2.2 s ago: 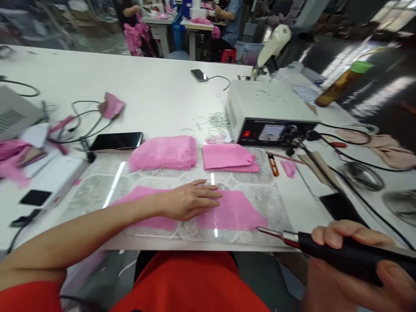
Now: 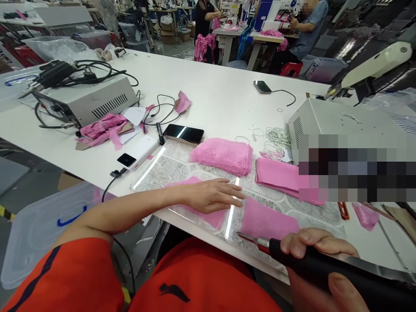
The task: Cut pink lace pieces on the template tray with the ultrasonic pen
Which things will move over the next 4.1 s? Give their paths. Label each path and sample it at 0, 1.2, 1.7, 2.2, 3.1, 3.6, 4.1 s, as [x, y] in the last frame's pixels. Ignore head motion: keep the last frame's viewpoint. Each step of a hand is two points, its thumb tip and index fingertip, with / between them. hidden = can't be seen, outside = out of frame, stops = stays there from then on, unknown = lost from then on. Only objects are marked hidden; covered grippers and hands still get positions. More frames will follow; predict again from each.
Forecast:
black ultrasonic cutting pen: [348, 279] [317, 259] [306, 254] [309, 253] [219, 213] [189, 204] [180, 201]
left hand: [229, 207]/[242, 211] [206, 235]/[224, 217] [206, 236]/[225, 217] [198, 231]/[219, 209] [156, 191]/[173, 194] [156, 190]/[169, 199] [156, 191]/[169, 200]
right hand: [339, 275]/[324, 250] [292, 254]/[284, 233] [281, 247]/[276, 231] [289, 247]/[283, 229] [205, 205]/[206, 192] [177, 197]/[177, 186] [169, 195]/[169, 185]

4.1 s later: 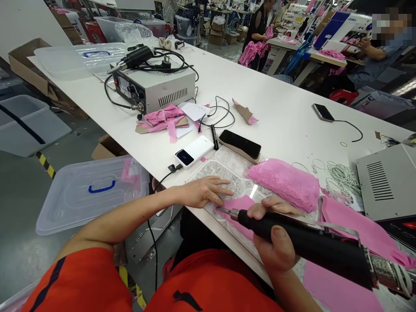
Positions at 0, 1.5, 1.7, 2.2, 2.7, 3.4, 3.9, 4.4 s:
black ultrasonic cutting pen: [306, 242] [358, 226] [355, 225] outside outside outside outside outside
left hand: [210, 196]/[222, 210] [234, 210]/[244, 209] [234, 209]/[244, 209] [236, 207]/[248, 209] [262, 249]/[274, 248] [269, 264]/[280, 258] [271, 276]/[285, 267] [270, 275]/[285, 268]
right hand: [275, 224]/[275, 211] [314, 202]/[320, 197] [313, 201]/[318, 198] [394, 233]/[399, 227] [408, 253]/[410, 249] [404, 251]/[405, 248] outside outside

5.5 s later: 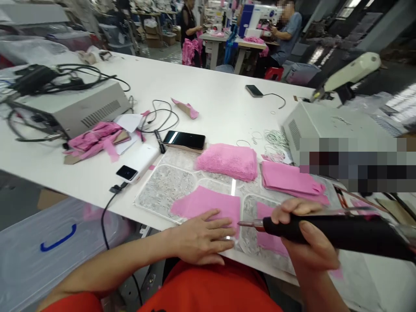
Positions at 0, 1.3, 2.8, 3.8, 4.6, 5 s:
black ultrasonic cutting pen: [338, 233] [229, 189] [208, 192] [382, 206] [364, 210] [309, 195]
left hand: [226, 266]/[234, 245] [168, 229]/[175, 216] [164, 232]/[171, 221] [176, 221]/[187, 216] [245, 232]/[250, 225] [209, 211]/[209, 197]
right hand: [303, 220]/[299, 213] [209, 185]/[210, 182] [189, 188]/[191, 184] [326, 192]/[323, 186] [320, 194]/[323, 190] [275, 184]/[277, 181]

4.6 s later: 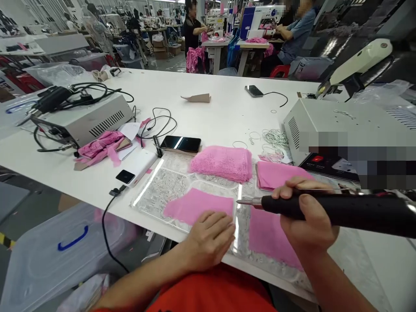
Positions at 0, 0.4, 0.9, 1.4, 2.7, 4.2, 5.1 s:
black ultrasonic cutting pen: [341, 211] [284, 196] [275, 195] [255, 188] [381, 215] outside outside
left hand: [231, 234]/[237, 228] [197, 214]/[199, 200] [196, 213]/[197, 200] [196, 215]/[197, 200] [254, 254]/[258, 238] [258, 236]/[267, 225] [258, 236]/[269, 225]
right hand: [299, 195]/[302, 191] [254, 185]/[256, 182] [245, 185]/[248, 184] [231, 181]/[234, 177] [328, 199]/[328, 195] outside outside

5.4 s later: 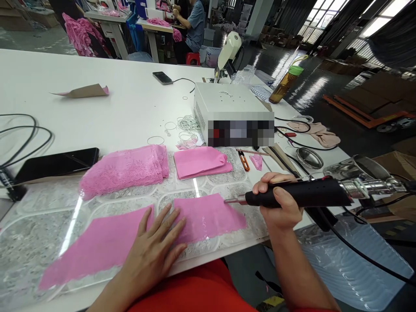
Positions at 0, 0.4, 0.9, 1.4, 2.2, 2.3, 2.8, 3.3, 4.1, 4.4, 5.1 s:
black ultrasonic cutting pen: [307, 194] [304, 194] [321, 204] [339, 213] [330, 213] [315, 207] [286, 191] [286, 190] [279, 190] [265, 194] [254, 196]
left hand: [180, 238]/[188, 221] [180, 238]/[187, 221] [181, 240]/[187, 221] [179, 240]/[187, 219] [181, 243]/[186, 224] [180, 243]/[185, 224] [181, 245]/[184, 225] [184, 248]/[185, 226] [165, 259]/[170, 249] [170, 268]/[175, 257] [177, 272]/[180, 250]
right hand: [275, 190]/[273, 185] [274, 190]/[273, 186] [290, 199]/[287, 194] [305, 206]/[301, 200] [304, 211]/[301, 202] [287, 205]/[285, 196] [247, 190]/[248, 184] [243, 190]/[244, 185] [237, 194]/[236, 186] [224, 203]/[223, 195] [206, 207]/[207, 199]

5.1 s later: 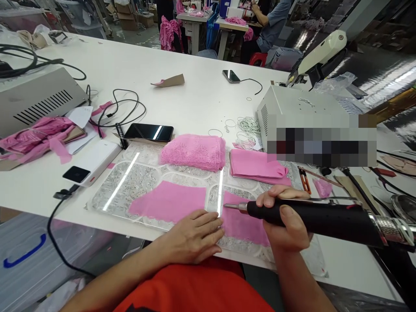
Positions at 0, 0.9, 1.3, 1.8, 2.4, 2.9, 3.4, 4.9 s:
black ultrasonic cutting pen: [322, 220] [319, 229] [406, 256] [370, 255] [329, 254] [329, 254] hidden hidden
pink lace piece: [248, 223] [248, 223] [248, 223] [246, 204] [193, 199] [180, 204] [177, 205] [150, 144]
pink lace piece: [170, 202] [170, 202] [170, 202] [170, 202] [170, 202] [170, 202] [169, 212] [144, 146]
left hand: [221, 249]/[226, 233] [222, 251]/[228, 232] [235, 249]/[238, 241] [292, 243]/[291, 241] [166, 186]/[163, 186] [139, 202]/[145, 200] [132, 217]/[139, 217] [113, 151]/[118, 152]
right hand: [282, 207]/[283, 199] [279, 219]/[280, 212] [376, 236]/[378, 227] unknown

